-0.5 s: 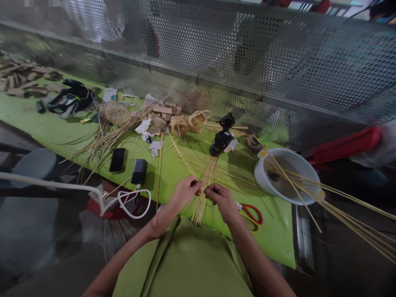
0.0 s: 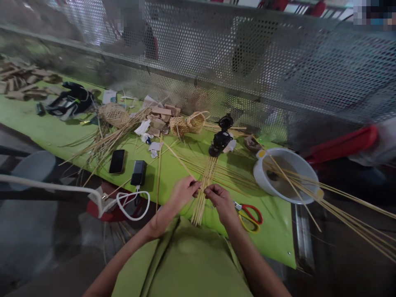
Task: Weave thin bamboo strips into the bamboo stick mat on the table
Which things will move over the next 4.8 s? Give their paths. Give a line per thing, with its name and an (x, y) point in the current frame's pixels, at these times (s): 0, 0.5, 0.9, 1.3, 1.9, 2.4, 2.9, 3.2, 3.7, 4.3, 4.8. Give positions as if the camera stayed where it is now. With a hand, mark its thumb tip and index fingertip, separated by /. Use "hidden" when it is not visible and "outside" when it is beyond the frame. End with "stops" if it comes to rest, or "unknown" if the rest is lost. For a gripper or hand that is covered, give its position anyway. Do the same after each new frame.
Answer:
thin bamboo strip: (184, 165) (190, 168) (205, 161) (197, 170) (192, 177) (194, 179) (197, 178) (199, 178) (200, 180) stops
right hand: (205, 189)/(207, 194) (210, 184)/(209, 187) (203, 166)/(202, 169) (201, 187)/(205, 191) (199, 188)/(201, 191) (199, 190)/(202, 191) (201, 187)/(204, 191) (204, 187)/(205, 190) stops

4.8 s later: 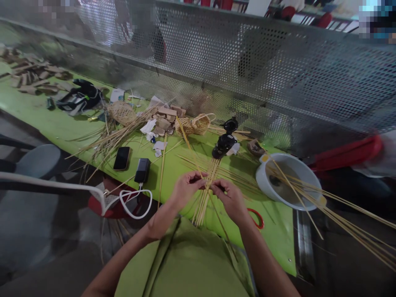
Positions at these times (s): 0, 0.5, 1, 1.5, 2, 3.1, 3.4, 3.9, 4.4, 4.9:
thin bamboo strip: (204, 180) (203, 184) (201, 185) (193, 180) (204, 183) (206, 186) (207, 187) (203, 191) (202, 191) (200, 183)
left hand: (209, 181)/(206, 182) (203, 178)/(203, 181) (201, 178)/(199, 184) (193, 172)/(192, 177) (211, 184)/(208, 190) (211, 180)/(206, 187) (208, 177)/(204, 183) (202, 175)/(198, 179) unknown
right hand: (212, 186)/(212, 191) (210, 189)/(211, 194) (211, 188)/(211, 194) (218, 185)/(218, 191) (214, 173)/(210, 169) (209, 172)/(209, 177) (207, 177)/(207, 181) (203, 180)/(204, 184) (204, 179)/(205, 183) (210, 176)/(211, 180)

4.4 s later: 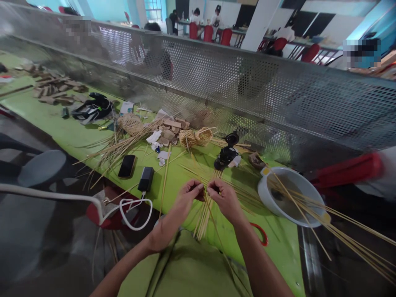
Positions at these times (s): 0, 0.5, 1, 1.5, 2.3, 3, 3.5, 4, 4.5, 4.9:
thin bamboo strip: (207, 200) (204, 192) (204, 188) (209, 194) (201, 180) (196, 180) (189, 168) (209, 191) (206, 191) (205, 190)
right hand: (209, 189)/(209, 193) (214, 186)/(215, 190) (218, 180)/(219, 185) (205, 163)/(206, 164) (209, 166)/(210, 169) (237, 113)/(235, 112) (206, 184)/(201, 188) (213, 193)/(213, 197) (219, 202)/(217, 205) (231, 210)/(230, 213)

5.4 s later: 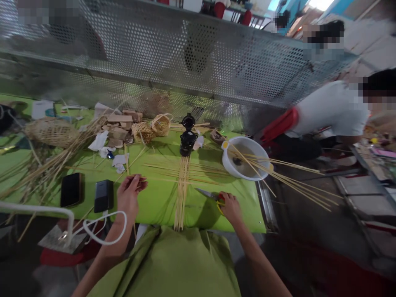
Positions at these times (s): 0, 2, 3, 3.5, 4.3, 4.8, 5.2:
thin bamboo strip: (148, 180) (164, 162) (169, 180) (167, 181) (167, 180) (156, 170) (156, 172)
red and yellow scissors: (218, 199) (239, 210) stops
small white paper piece: (199, 143) (196, 145) (170, 170) (165, 166) (160, 154) (166, 168) (163, 176)
left hand: (140, 176)/(138, 178) (165, 159)/(167, 156) (168, 180)/(168, 163) (166, 182)/(166, 162) (165, 186)/(167, 166) (158, 169)/(156, 164) (160, 168)/(154, 171)
right hand: (225, 206)/(220, 195) (200, 150)/(202, 147) (170, 174)/(169, 173) (168, 174)/(165, 173) (166, 162)/(163, 164) (169, 172)/(167, 169) (173, 169)/(166, 176)

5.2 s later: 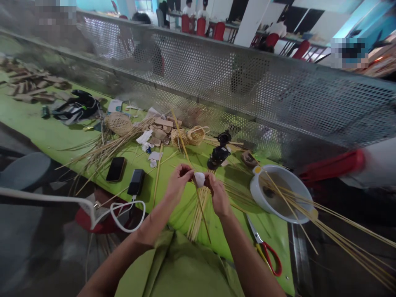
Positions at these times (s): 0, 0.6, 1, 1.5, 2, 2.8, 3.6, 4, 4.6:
thin bamboo strip: (192, 173) (196, 171) (199, 171) (197, 173) (179, 163) (178, 161) (215, 172) (227, 178) (226, 178)
small white paper piece: (199, 178) (201, 180) (201, 186) (198, 187) (194, 202) (198, 211) (228, 192) (218, 192) (212, 191)
left hand: (196, 170)/(191, 171) (199, 173)/(194, 173) (203, 173)/(200, 175) (199, 172)/(195, 174) (187, 163)/(183, 166) (181, 159)/(183, 165) (211, 184)/(209, 189) (214, 193)/(214, 197) (211, 196)/(212, 199)
right hand: (209, 175)/(199, 180) (201, 181)/(197, 181) (202, 181)/(201, 187) (198, 182)/(196, 186) (196, 192)/(196, 199) (198, 202)/(199, 209) (232, 190)/(232, 191) (219, 187)/(217, 185) (216, 189)/(215, 192)

